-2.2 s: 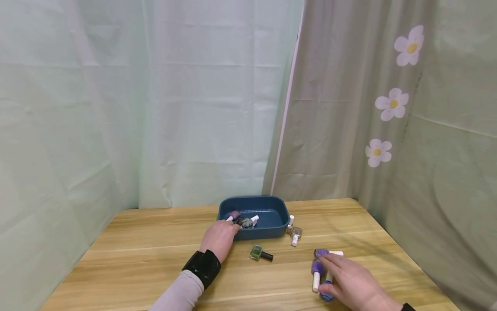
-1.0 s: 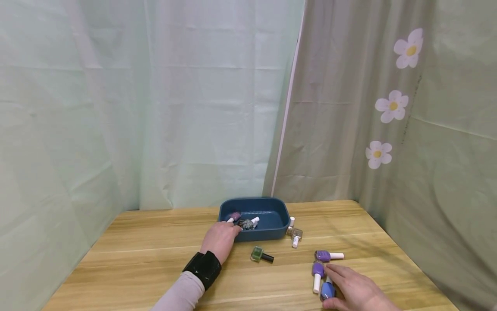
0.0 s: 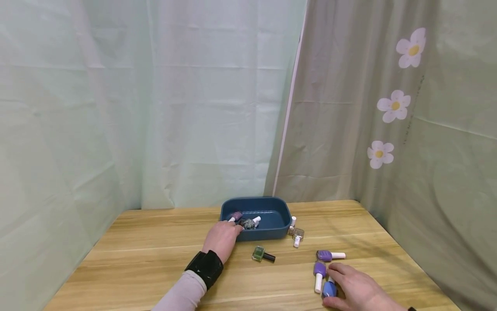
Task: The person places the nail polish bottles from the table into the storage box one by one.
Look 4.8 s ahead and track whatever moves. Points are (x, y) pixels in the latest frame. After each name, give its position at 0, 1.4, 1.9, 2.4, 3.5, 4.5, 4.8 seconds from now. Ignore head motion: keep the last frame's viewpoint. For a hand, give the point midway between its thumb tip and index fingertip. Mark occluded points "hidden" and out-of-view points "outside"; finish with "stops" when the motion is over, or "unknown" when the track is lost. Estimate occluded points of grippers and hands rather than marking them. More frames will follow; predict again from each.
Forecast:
blue nail polish bottle with white cap: (330, 287) (317, 263) (298, 239) (283, 224) (267, 214) (266, 219) (265, 221)
right hand: (315, 288) (305, 264) (287, 241) (272, 225) (257, 216) (258, 225) (258, 226)

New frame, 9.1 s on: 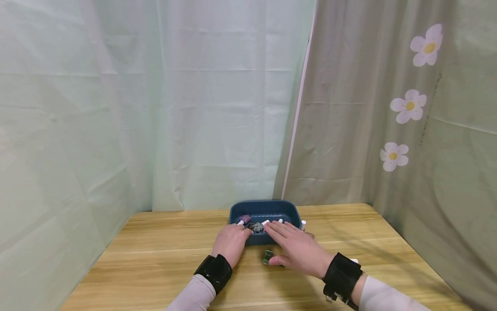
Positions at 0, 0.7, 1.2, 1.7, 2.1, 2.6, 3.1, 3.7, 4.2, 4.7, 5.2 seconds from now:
green nail polish bottle with black cap: (269, 258) (269, 258) (269, 258) (272, 259) (271, 259) (271, 259) (272, 260) (273, 256) (274, 250) (276, 237) (277, 225)
right hand: (258, 246) (260, 259) (263, 262) (271, 266) (272, 267) (271, 268) (272, 267) (272, 263) (273, 256) (276, 245) (276, 234)

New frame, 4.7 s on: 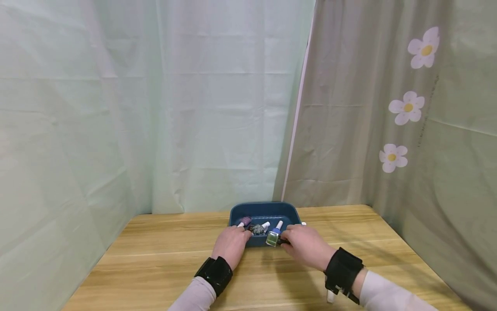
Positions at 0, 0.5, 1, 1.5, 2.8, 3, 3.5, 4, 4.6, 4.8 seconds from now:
green nail polish bottle with black cap: (276, 239) (276, 227) (276, 223) (276, 224) (274, 229) (274, 229) (272, 229) hidden hidden hidden
right hand: (276, 247) (275, 236) (274, 230) (274, 231) (273, 232) (272, 232) (272, 233) (270, 227) (276, 223) (281, 226)

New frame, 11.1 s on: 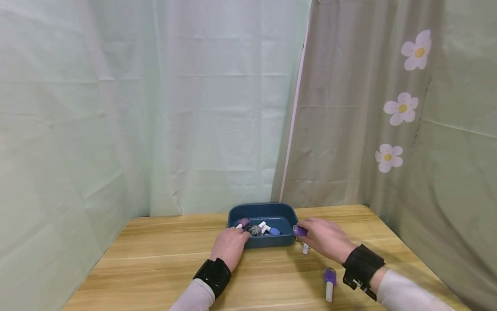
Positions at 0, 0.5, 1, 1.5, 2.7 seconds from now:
purple nail polish bottle with white cap: (301, 231) (290, 224) (281, 222) (277, 221) (271, 225)
right hand: (290, 236) (280, 228) (272, 226) (267, 225) (263, 229)

